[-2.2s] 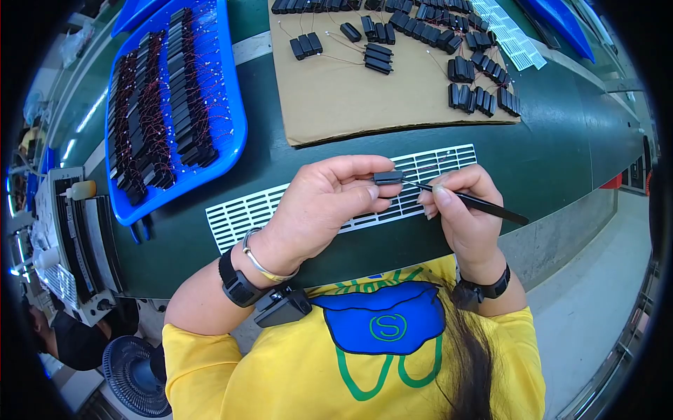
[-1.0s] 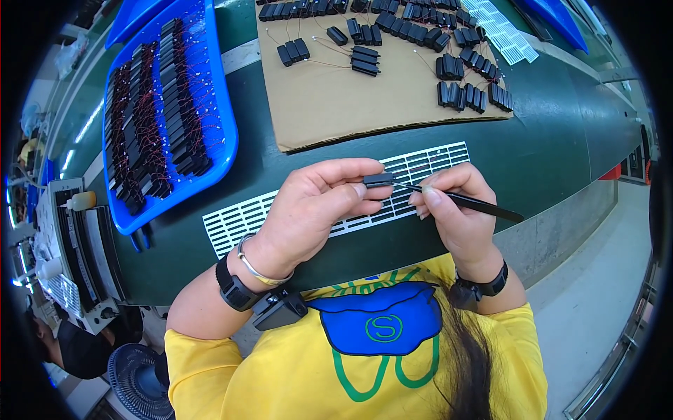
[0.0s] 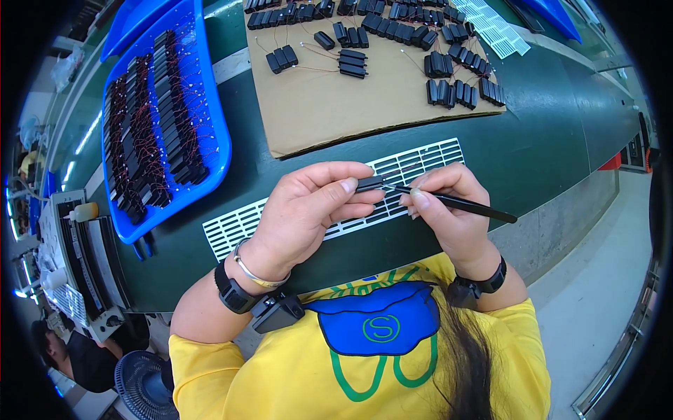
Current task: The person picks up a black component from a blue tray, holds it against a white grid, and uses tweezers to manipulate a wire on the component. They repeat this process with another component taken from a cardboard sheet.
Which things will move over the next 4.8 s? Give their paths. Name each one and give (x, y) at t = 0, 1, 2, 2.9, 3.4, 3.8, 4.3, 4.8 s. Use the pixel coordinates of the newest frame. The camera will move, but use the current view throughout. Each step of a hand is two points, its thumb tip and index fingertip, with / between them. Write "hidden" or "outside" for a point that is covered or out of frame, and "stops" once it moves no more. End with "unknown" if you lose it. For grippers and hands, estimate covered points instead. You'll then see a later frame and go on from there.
black tweezers: (456, 203) (423, 227) (432, 222) (434, 223) (443, 220) (429, 234) (432, 225) (438, 231)
black wired component: (369, 184) (370, 187) (383, 211) (388, 218) (388, 209) (381, 201) (385, 218) (386, 234)
left hand: (350, 181)/(368, 169) (347, 182)/(367, 170) (363, 195)/(377, 183) (373, 208)/(384, 200) (370, 203)/(381, 196) (364, 197)/(374, 190) (368, 207)/(378, 202) (373, 213)/(381, 213)
right hand: (418, 196)/(426, 190) (400, 210)/(398, 203) (397, 218)/(409, 203) (397, 225)/(414, 208) (403, 220)/(422, 205) (403, 222)/(412, 222) (398, 221)/(413, 210) (403, 234)/(415, 222)

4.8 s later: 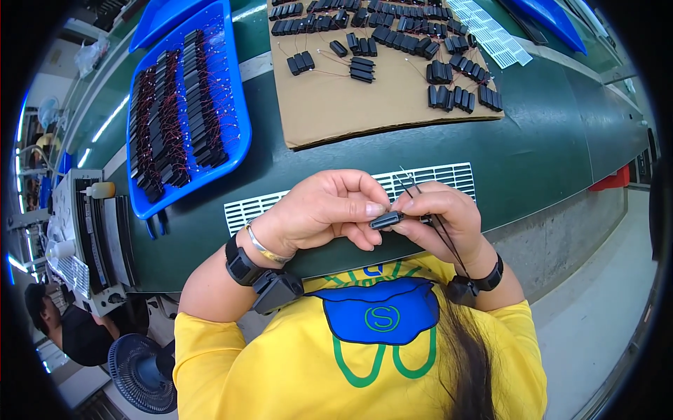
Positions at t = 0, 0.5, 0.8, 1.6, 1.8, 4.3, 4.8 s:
black tweezers: (433, 220) (451, 213) (443, 236) (426, 242) (425, 242) (424, 247) (422, 248)
black wired component: (385, 220) (376, 209) (364, 199) (363, 205) (362, 205) stops
left hand: (374, 201)/(381, 202) (370, 196)/(375, 193) (358, 187)/(367, 186) (358, 193)/(368, 193) (358, 194)/(368, 193) (360, 199)/(369, 200) unknown
right hand: (401, 223)/(412, 209) (417, 220)/(425, 197) (412, 234)/(417, 213) (400, 227)/(403, 221) (399, 227)/(403, 221) (398, 232)/(402, 227) (400, 231)/(401, 228)

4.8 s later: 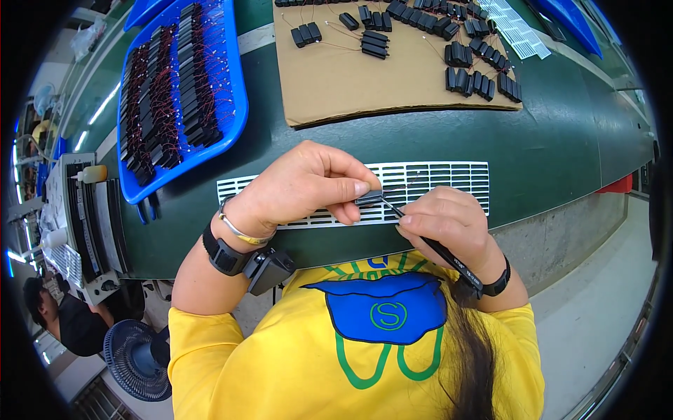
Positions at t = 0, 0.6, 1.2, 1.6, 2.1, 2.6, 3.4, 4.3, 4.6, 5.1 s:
black tweezers: (433, 243) (436, 243) (438, 240) (418, 233) (431, 231) (442, 195) (476, 214) (473, 213) stops
black wired component: (368, 198) (368, 198) (368, 195) (368, 191) (372, 187) (360, 170) (148, 68) hidden hidden hidden
right hand: (408, 223)/(413, 221) (408, 224)/(414, 223) (412, 224)/(420, 218) (406, 226)/(397, 221) (417, 215)/(411, 211) (426, 181)/(422, 175) (465, 177)/(460, 172) (458, 179)/(460, 175) (458, 184)/(464, 180) (454, 189)/(461, 183)

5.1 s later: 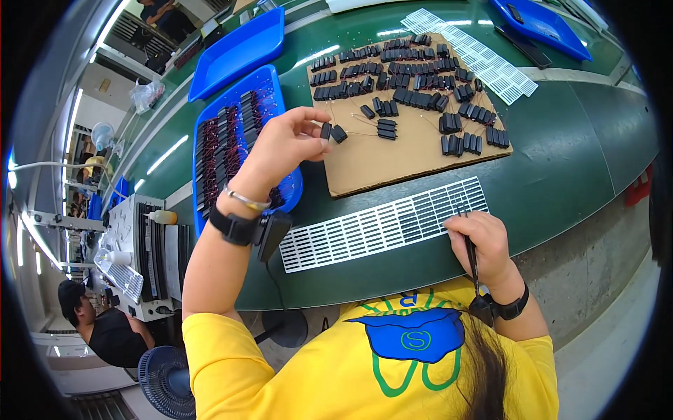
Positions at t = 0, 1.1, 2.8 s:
black tweezers: (469, 250) (467, 215) (467, 223)
black wired component: (326, 131) (398, 197) (402, 201)
left hand: (328, 147)/(329, 127) (395, 198)/(401, 189) (399, 205)/(407, 194)
right hand: (455, 230)/(455, 223) (435, 220)/(437, 212) (434, 221)/(437, 219)

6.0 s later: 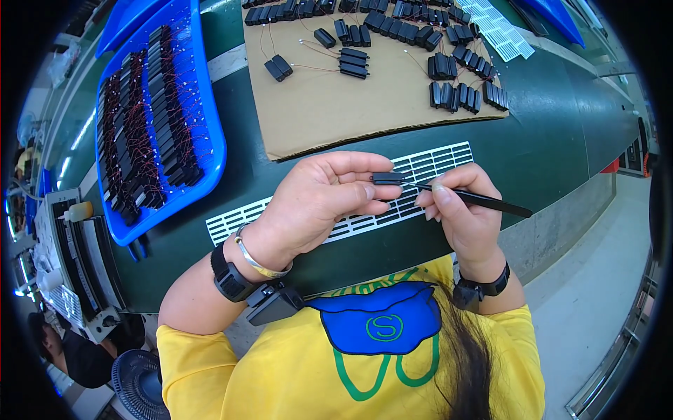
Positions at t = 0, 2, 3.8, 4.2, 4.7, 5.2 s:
black tweezers: hidden (475, 198) (472, 203) (456, 236) (453, 241) (445, 218)
left hand: (373, 185)/(388, 162) (369, 178)/(382, 166) (365, 173)/(382, 166) (365, 171)/(382, 164) (366, 169)/(377, 152) (372, 177)/(377, 155)

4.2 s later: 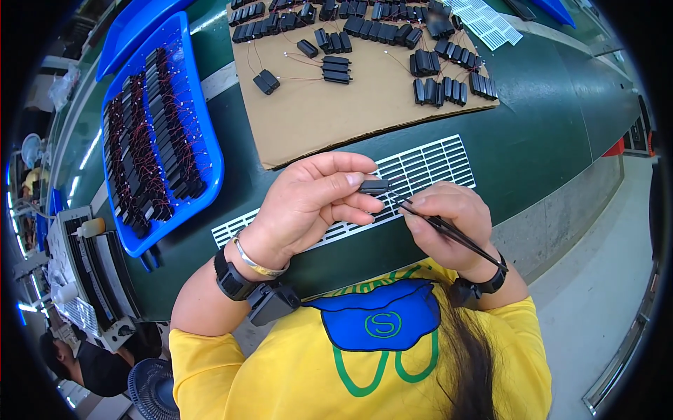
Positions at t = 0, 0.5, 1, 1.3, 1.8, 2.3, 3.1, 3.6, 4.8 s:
black tweezers: (448, 230) (444, 236) (436, 213) (439, 214) (443, 217) (476, 239) (454, 201) (453, 200) (465, 227)
black wired component: (373, 187) (374, 185) (378, 189) (388, 205) (397, 206) (374, 220) (120, 115) (130, 120) hidden
black wired component: (263, 85) (263, 85) (263, 85) (263, 85) (263, 85) (263, 85) (263, 85) (263, 85) (289, 90)
left hand: (354, 173)/(372, 165) (354, 171)/(366, 154) (360, 178)/(367, 157) (371, 190)/(378, 168) (377, 201)/(387, 184) (356, 211)/(365, 199) (115, 126)/(118, 107) (123, 132)/(130, 113) (290, 101)/(286, 80)
right hand: (415, 214)/(423, 204) (419, 218)/(420, 212) (407, 206)/(408, 188) (406, 211)/(406, 190) (406, 215)/(415, 196) (435, 220)/(446, 200) (427, 186)/(424, 177) (430, 184)/(425, 176) (441, 201)/(441, 197)

